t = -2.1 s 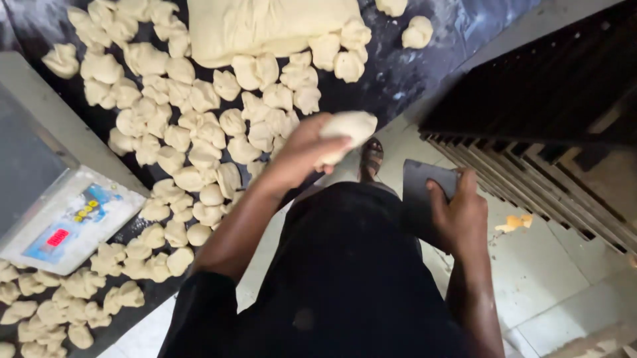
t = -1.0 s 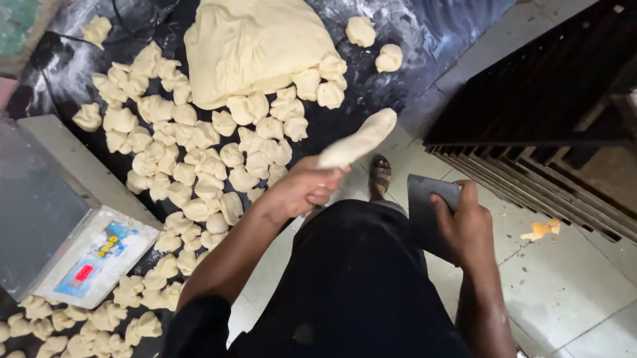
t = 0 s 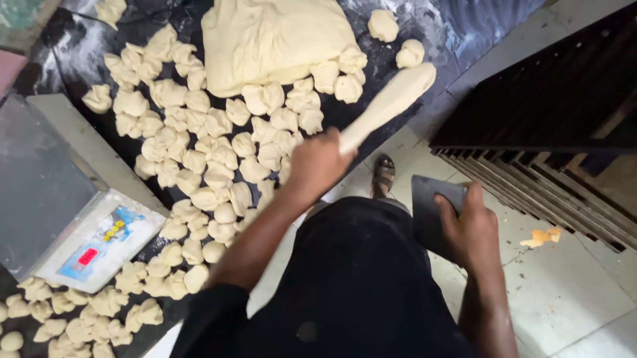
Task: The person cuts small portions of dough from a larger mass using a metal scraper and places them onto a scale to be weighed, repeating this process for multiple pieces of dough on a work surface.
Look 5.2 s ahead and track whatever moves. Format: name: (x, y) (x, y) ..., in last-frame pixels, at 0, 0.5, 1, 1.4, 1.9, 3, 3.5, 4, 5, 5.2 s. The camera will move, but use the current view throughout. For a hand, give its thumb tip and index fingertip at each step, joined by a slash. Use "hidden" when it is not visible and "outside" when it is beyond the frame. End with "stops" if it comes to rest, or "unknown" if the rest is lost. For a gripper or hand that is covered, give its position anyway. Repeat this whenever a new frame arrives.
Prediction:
metal dough scraper: (437, 214) (429, 213) (340, 158) (385, 166) (411, 171) (401, 171) (393, 183) (427, 193) (365, 157) (356, 157)
long strip of dough: (388, 104) (391, 117) (383, 128) stops
small dough portion: hidden hidden (327, 167) (218, 166) (55, 164) hidden (51, 161) hidden hidden hidden
small dough portion: hidden hidden hidden hidden hidden hidden hidden hidden (352, 164) (331, 167)
left hand: (360, 147)/(339, 144) (349, 169)/(344, 153) (320, 179)/(315, 162) (100, 150)/(65, 153) (362, 164)/(359, 135) (169, 157)/(177, 149) (62, 160)/(60, 165) unknown
right hand: (438, 197)/(459, 189) (430, 191)/(450, 180) (332, 145)/(341, 130) (372, 146)/(387, 125) (405, 144)/(423, 120) (389, 151)/(415, 126) (399, 164)/(411, 152) (442, 176)/(452, 166) (357, 143)/(367, 120) (349, 146)/(358, 122)

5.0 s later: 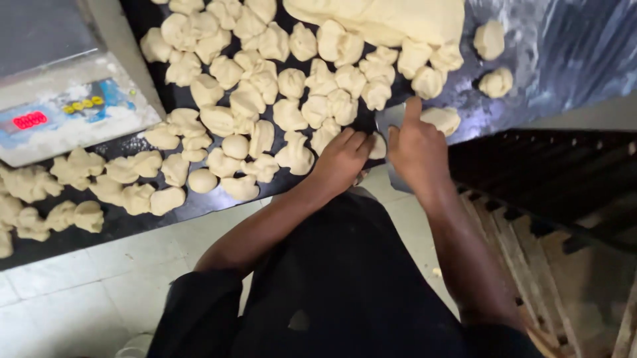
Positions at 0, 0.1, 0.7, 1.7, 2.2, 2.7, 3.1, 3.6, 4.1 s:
metal dough scraper: (393, 144) (382, 140) (434, 181) (382, 154) (392, 162) (406, 203) (454, 241) (453, 235) (445, 225)
long strip of dough: (438, 121) (438, 121) (438, 121) (438, 121) (438, 121) (438, 121) (476, 97) (377, 172) (393, 163)
small dough portion: (376, 146) (354, 143) (65, 32) hidden hidden (168, 70) hidden hidden hidden
left hand: (361, 165)/(374, 137) (341, 153)/(345, 130) (189, 83)/(189, 88) (335, 152)/(328, 144) (40, 41)/(31, 43) (139, 46)/(147, 56) (475, 130)/(478, 105) (396, 173)/(387, 157) (390, 184)/(390, 140)
right hand: (390, 127)/(410, 107) (379, 127)/(398, 105) (432, 157)/(466, 137) (382, 137)/(400, 112) (389, 142)/(414, 114) (409, 186)/(433, 176) (466, 228)/(493, 228) (462, 221)/(486, 222) (453, 210)/(474, 212)

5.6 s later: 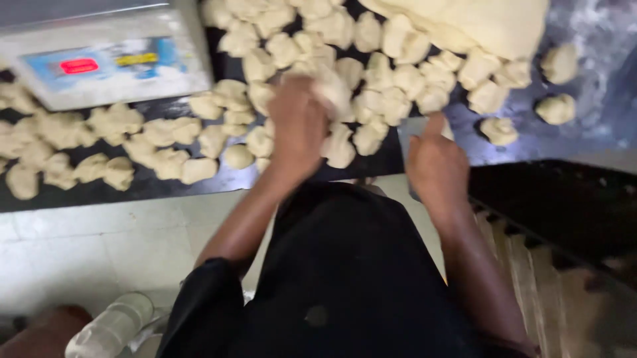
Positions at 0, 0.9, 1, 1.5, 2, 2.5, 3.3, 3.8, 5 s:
metal dough scraper: (414, 149) (457, 173) (437, 171) (415, 168) (404, 165) (462, 248) (454, 243) (452, 241) (467, 230)
long strip of dough: (446, 129) (424, 142) (417, 148) (426, 154) (439, 163) (464, 181) (464, 181) (464, 181) (454, 177)
small dough lump: hidden hidden hidden (293, 69) (383, 97) (477, 126) (477, 126) (476, 131) (467, 127)
left hand: (316, 104)/(306, 88) (403, 152)/(410, 139) (396, 159)/(400, 148) (290, 84)/(289, 62) outside/(165, 6) (450, 144)/(454, 121) (428, 177)/(436, 142) (455, 184)/(476, 142) (412, 174)/(413, 162)
right hand: (414, 140)/(436, 119) (457, 154)/(487, 138) (434, 150)/(462, 132) (415, 148)/(444, 129) (406, 145)/(431, 127) (481, 235)/(510, 238) (466, 230)/(487, 234) (463, 227)/(487, 225) (480, 218)/(505, 216)

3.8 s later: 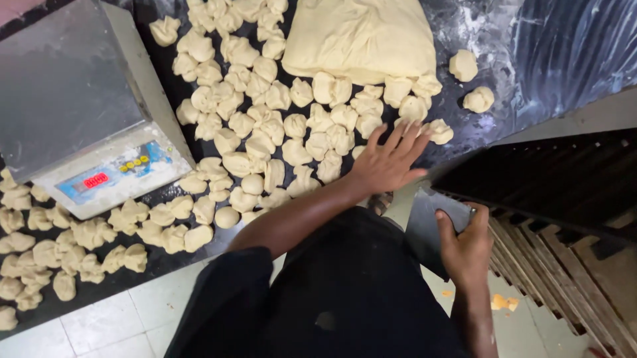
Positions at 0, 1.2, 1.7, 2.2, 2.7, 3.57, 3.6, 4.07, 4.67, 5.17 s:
metal dough scraper: (435, 229) (443, 214) (419, 166) (382, 168) (423, 192) (373, 161) (375, 165) (395, 179) (411, 176) (439, 207)
long strip of dough: (359, 152) (379, 167) (380, 146) (375, 147) stops
small dough portion: hidden hidden hidden (159, 118) (90, 107) (90, 107) (90, 107) (90, 107) (86, 83) hidden
left hand: (421, 175)/(422, 133) (377, 177)/(377, 166) (372, 169)/(371, 153) (196, 132)/(182, 118) (296, 138)/(297, 130) (354, 175)/(358, 168) (354, 175)/(358, 168) (295, 133)/(295, 131) (98, 81)/(85, 77) (179, 23)/(193, 52)
right hand: (440, 212)/(462, 205) (450, 199)/(472, 192) (413, 158)/(430, 141) (375, 151)/(391, 122) (421, 170)/(444, 153) (370, 150)/(383, 126) (370, 151)/(383, 127) (388, 160)/(410, 141) (416, 156)/(444, 140) (450, 187)/(476, 180)

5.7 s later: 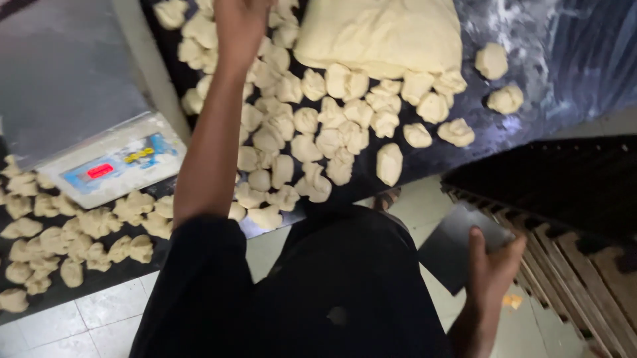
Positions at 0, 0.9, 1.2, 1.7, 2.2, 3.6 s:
metal dough scraper: (458, 247) (448, 228) (414, 184) (432, 192) (433, 195) (417, 171)
long strip of dough: (389, 164) (408, 182) (401, 179) (400, 175) (400, 171) hidden
left hand: outside/(270, 1) (404, 204)/(398, 170) (396, 191)/(393, 181) (178, 82)/(168, 81) (370, 184)/(386, 158) unknown
right hand: (474, 230)/(500, 229) (448, 208)/(469, 197) (409, 165)/(431, 144) (425, 172)/(447, 153) (435, 172)/(457, 157) (413, 151)/(433, 131)

